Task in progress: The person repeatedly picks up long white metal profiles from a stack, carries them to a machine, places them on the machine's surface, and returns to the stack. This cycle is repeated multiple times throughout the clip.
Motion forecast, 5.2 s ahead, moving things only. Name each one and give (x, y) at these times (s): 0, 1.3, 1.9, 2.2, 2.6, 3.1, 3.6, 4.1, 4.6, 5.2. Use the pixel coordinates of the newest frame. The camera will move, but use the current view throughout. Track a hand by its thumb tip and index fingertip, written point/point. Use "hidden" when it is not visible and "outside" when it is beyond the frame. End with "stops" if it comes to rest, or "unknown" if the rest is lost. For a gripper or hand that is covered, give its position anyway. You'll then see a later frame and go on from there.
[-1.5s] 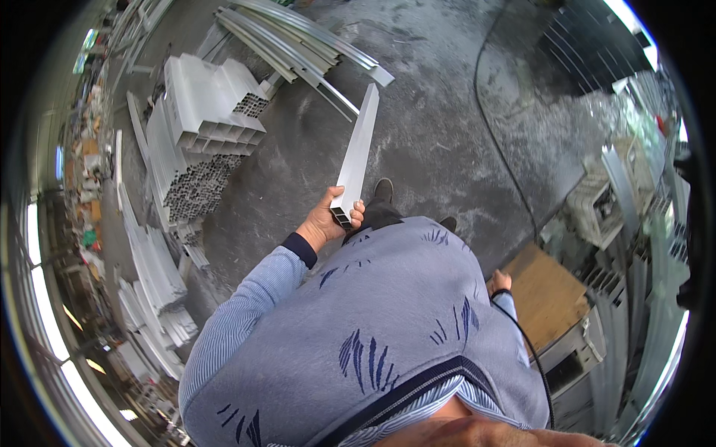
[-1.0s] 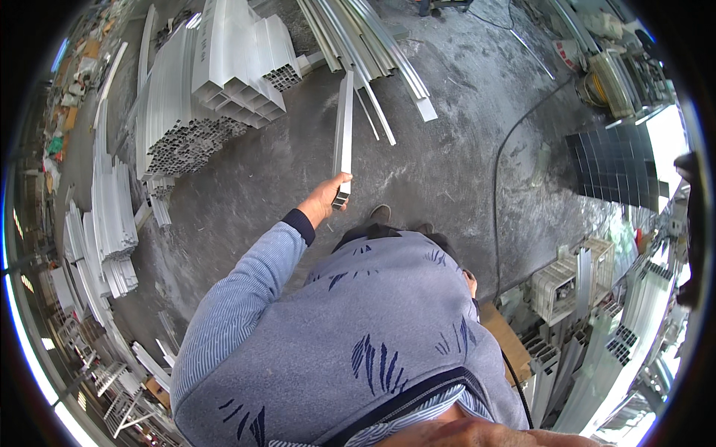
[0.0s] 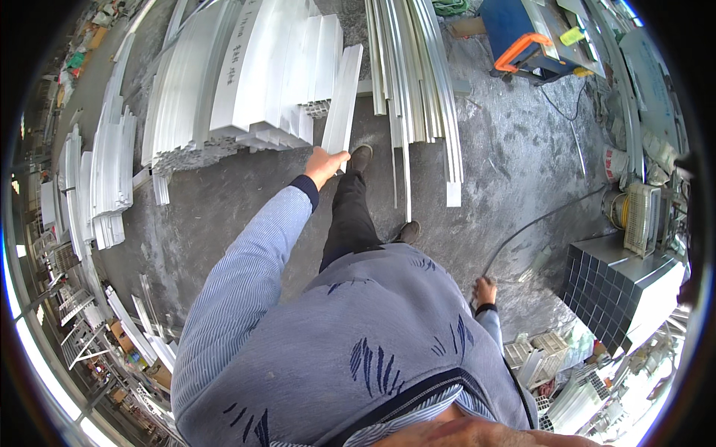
white rectangular metal tube: (342, 103) (329, 60) (336, 63) hidden hidden hidden hidden hidden hidden hidden
left hand: (346, 155)/(330, 159) (332, 95)/(312, 93) (335, 106)/(318, 98) (341, 132)/(329, 128) (393, 193)/(386, 190) (460, 257)/(457, 246) (506, 306)/(508, 296) (501, 345)/(502, 334) (520, 351)/(533, 335) (524, 347)/(537, 343)
right hand: (479, 278)/(476, 276) (411, 314)/(415, 315) (381, 327)/(385, 329) (379, 325)/(377, 323) (389, 327)/(393, 325) (369, 343)/(366, 341) (408, 381)/(407, 378) (448, 432)/(450, 434) (445, 429)/(447, 436) (435, 435)/(439, 438)

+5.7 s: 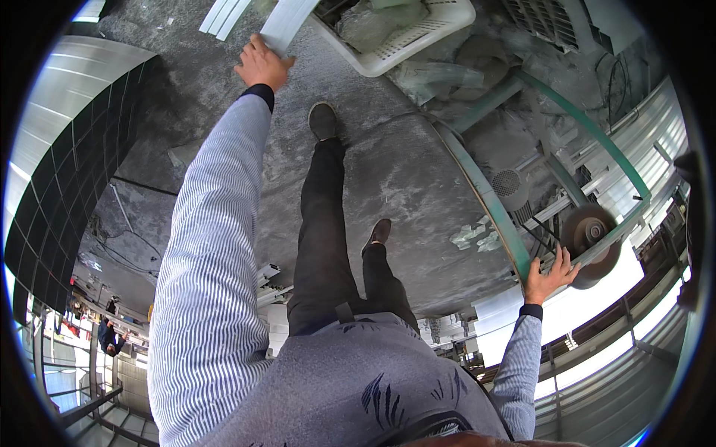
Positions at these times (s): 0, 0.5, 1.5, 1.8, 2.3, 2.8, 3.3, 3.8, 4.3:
grooved white metal profile: (293, 11) (404, 59) (541, 340) (520, 352) (524, 344) (546, 330) (542, 327) (556, 310) (607, 275)
left hand: (289, 61)/(258, 45) (361, 159)/(325, 137) (448, 346)/(439, 344) (439, 352)/(433, 353) (449, 351)/(448, 348) (475, 342)/(476, 336) (465, 337)/(467, 336) (478, 327)/(481, 322) (543, 304)/(551, 296)
right hand: (539, 261)/(558, 246) (538, 249)/(558, 238) (511, 328)/(506, 310) (491, 344)/(486, 329) (508, 340)/(503, 327) (524, 324)/(516, 310) (518, 318)/(512, 305) (530, 293)/(555, 284) (591, 262)/(610, 257)

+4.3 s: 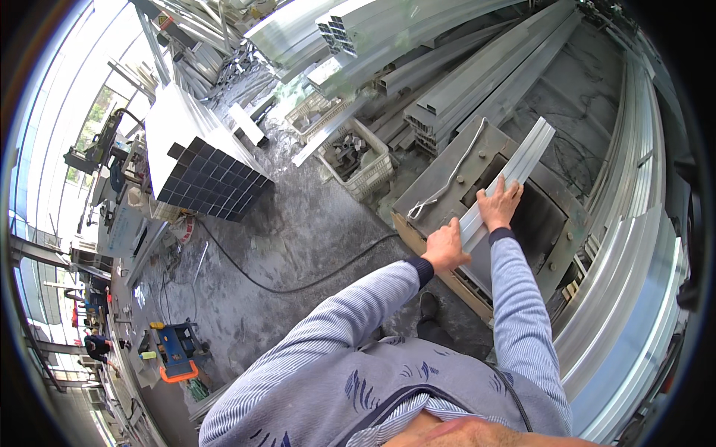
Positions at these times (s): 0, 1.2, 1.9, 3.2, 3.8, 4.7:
grooved white metal profile: (509, 181) (452, 260) (489, 207) (441, 257) (450, 250) (480, 215)
left hand: (465, 259)/(452, 231) (393, 338)/(383, 310) (441, 283)/(430, 253) (378, 338)/(369, 313) (380, 321)/(394, 321) (425, 300)/(411, 277)
right hand: (485, 191)/(503, 175) (420, 274)/(445, 255) (465, 213)/(487, 195) (400, 279)/(432, 261) (426, 262)/(466, 245) (450, 228)/(474, 207)

